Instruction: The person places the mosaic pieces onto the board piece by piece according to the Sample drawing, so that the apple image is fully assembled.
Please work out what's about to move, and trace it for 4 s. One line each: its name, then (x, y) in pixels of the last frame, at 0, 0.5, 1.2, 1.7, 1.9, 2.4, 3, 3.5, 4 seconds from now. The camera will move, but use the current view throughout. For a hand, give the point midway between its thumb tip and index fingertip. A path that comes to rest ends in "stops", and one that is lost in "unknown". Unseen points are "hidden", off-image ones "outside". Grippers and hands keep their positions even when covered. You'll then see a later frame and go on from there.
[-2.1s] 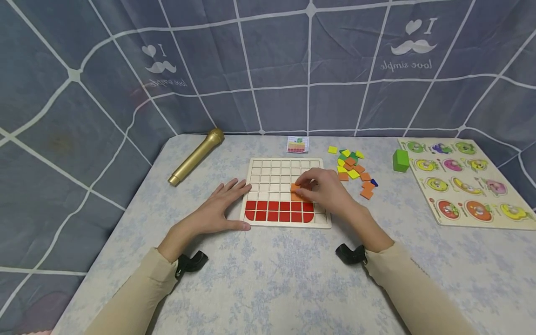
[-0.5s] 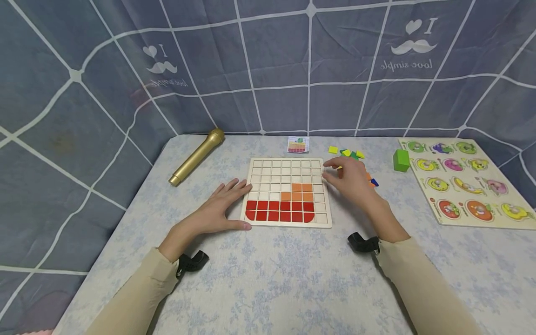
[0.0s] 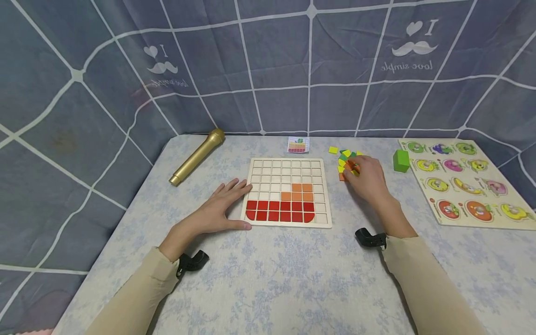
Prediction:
orange square tile: (351, 163) (350, 164) (342, 172) (323, 175) (309, 181) (293, 189) (285, 187) stops
right hand: (345, 165) (344, 169) (341, 173) (322, 176) (307, 182) (292, 191) (284, 188) (298, 181) (337, 178)

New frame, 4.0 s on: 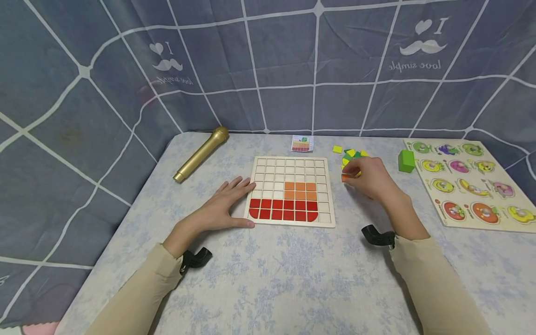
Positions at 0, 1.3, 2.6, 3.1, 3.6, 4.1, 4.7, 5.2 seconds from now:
orange square tile: (345, 178) (329, 182) (278, 186) stops
orange square tile: (370, 177) (370, 177) (370, 177) (370, 177) (369, 177) (368, 177) (369, 174) (346, 171)
right hand: (341, 177) (326, 185) (274, 188) (296, 180) (341, 169) (367, 173) (369, 172) (343, 170)

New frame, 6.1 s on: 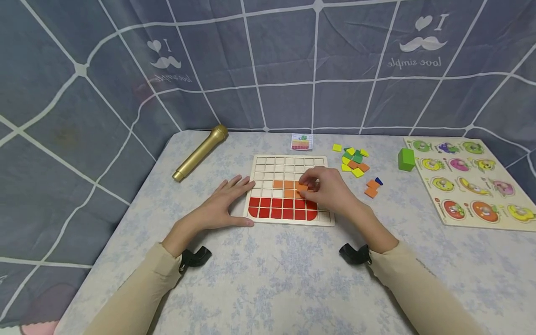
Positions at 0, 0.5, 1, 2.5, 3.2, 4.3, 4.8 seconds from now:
orange square tile: (301, 187) (277, 194) stops
orange square tile: (371, 193) (371, 193) (371, 193) (371, 193) (371, 193) (365, 192) (337, 188)
right hand: (297, 190) (272, 194) (274, 196) (286, 189) (356, 182) (362, 193) (334, 189)

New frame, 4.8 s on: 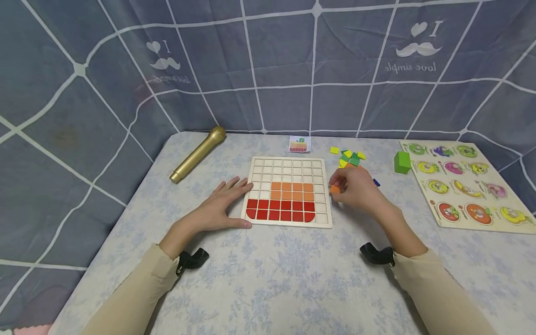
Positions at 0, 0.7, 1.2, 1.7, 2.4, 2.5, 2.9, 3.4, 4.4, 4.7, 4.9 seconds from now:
orange square tile: (335, 190) (282, 189) (265, 197) stops
orange square tile: (370, 186) (370, 186) (370, 186) (370, 186) (370, 186) (370, 186) (370, 186) (371, 185) (359, 186) (349, 186) (333, 187)
right hand: (332, 191) (278, 191) (260, 197) (260, 196) (293, 184) (300, 182) (343, 177) (363, 183) (355, 183) (344, 185) (326, 186)

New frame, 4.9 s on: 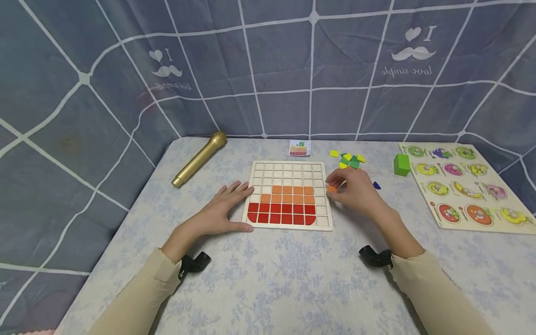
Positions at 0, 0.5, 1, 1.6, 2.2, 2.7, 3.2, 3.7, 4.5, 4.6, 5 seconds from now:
orange square tile: (332, 189) (295, 190) (273, 186) (265, 190) stops
orange square tile: (360, 172) (360, 172) (360, 172) (360, 172) (360, 172) (360, 172) (360, 171) (360, 171) (359, 169) (359, 167) (348, 166)
right hand: (326, 189) (288, 190) (265, 186) (259, 187) (283, 181) (320, 171) (355, 164) (357, 169) (358, 168) (357, 166) (346, 164)

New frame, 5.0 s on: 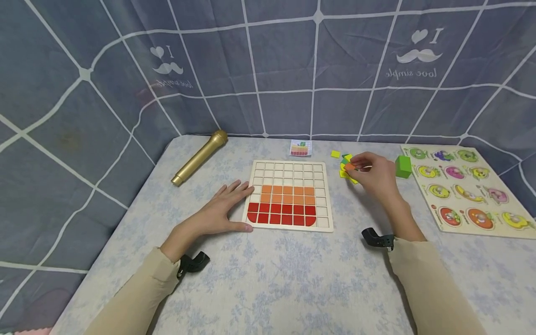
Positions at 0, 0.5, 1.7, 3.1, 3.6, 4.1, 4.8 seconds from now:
orange square tile: (350, 167) (332, 171) (259, 187) stops
yellow square tile: (354, 181) (354, 181) (354, 181) (354, 181) (354, 181) (355, 177) (329, 173)
right hand: (348, 166) (333, 170) (257, 188) (308, 170) (346, 165) (352, 180) (327, 173)

